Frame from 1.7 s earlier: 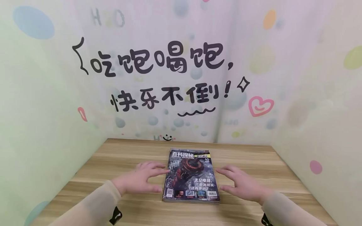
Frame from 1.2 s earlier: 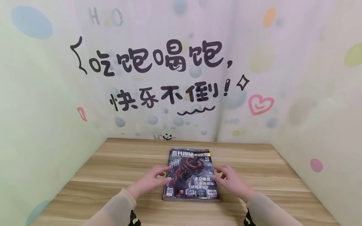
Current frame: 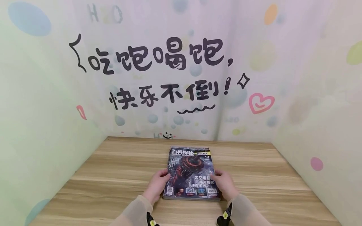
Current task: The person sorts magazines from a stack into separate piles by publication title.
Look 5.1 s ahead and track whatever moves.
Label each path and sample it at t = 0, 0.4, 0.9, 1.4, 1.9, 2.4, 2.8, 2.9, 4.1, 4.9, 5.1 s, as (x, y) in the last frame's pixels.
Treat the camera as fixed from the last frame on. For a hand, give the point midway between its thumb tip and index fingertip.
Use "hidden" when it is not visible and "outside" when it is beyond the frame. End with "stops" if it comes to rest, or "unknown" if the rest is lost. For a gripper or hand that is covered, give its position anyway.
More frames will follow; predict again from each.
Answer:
dark blue science magazine: (191, 171) (190, 171) (191, 171) (191, 171) (191, 171) (191, 171) (191, 171) (191, 171) (191, 171) (190, 168) (185, 166)
left hand: (169, 172) (169, 174) (169, 175) (171, 178) (172, 179) (171, 177) (171, 176) (170, 175) (170, 175) (167, 172) (162, 171)
right hand: (212, 173) (211, 175) (212, 174) (214, 174) (214, 175) (214, 175) (214, 173) (214, 173) (212, 178) (209, 175) (205, 171)

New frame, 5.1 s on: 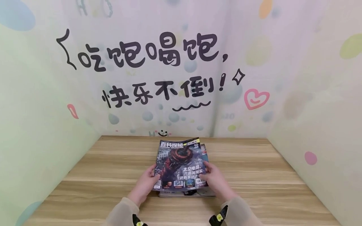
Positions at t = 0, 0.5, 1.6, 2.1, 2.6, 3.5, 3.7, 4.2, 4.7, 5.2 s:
dark blue science magazine: (180, 164) (161, 160) (136, 164) stops
left hand: (157, 169) (137, 166) (113, 166) (112, 167) (112, 166) (155, 169) (163, 171) (169, 173) (168, 175) (165, 175)
right hand: (200, 168) (180, 162) (152, 171) (151, 172) (152, 171) (178, 168) (186, 168) (201, 169) (207, 173) (208, 176)

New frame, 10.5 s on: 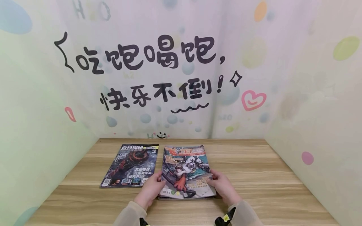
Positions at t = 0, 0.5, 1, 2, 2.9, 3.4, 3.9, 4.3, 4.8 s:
colorful comic magazine with orange title: (187, 171) (187, 170) (190, 169) (216, 164) (236, 169) (238, 168) stops
left hand: (163, 176) (164, 176) (167, 174) (193, 169) (214, 171) (220, 178) (222, 180) (221, 176) (202, 170)
right hand: (208, 176) (209, 176) (212, 173) (238, 168) (257, 171) (260, 171) unknown

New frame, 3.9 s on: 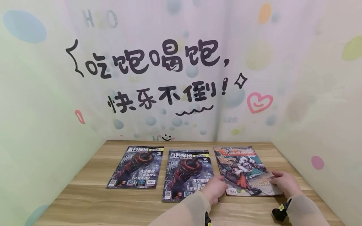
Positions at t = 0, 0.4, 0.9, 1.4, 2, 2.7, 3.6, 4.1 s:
left hand: (226, 183) (225, 179) (206, 172) (189, 170) (176, 174) (172, 184) (168, 182) (169, 182)

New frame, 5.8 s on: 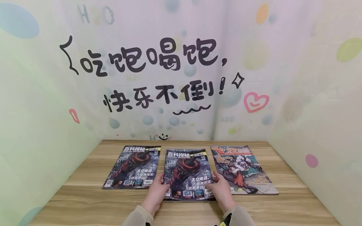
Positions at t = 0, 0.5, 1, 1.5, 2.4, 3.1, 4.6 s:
dark blue science magazine: (188, 173) (188, 173) (188, 174) (188, 174) (186, 173) (177, 172) (136, 175)
left hand: (166, 178) (167, 178) (165, 177) (166, 177) (163, 177) (152, 175) (112, 177)
right hand: (210, 177) (209, 177) (210, 176) (210, 178) (209, 177) (198, 175) (156, 180)

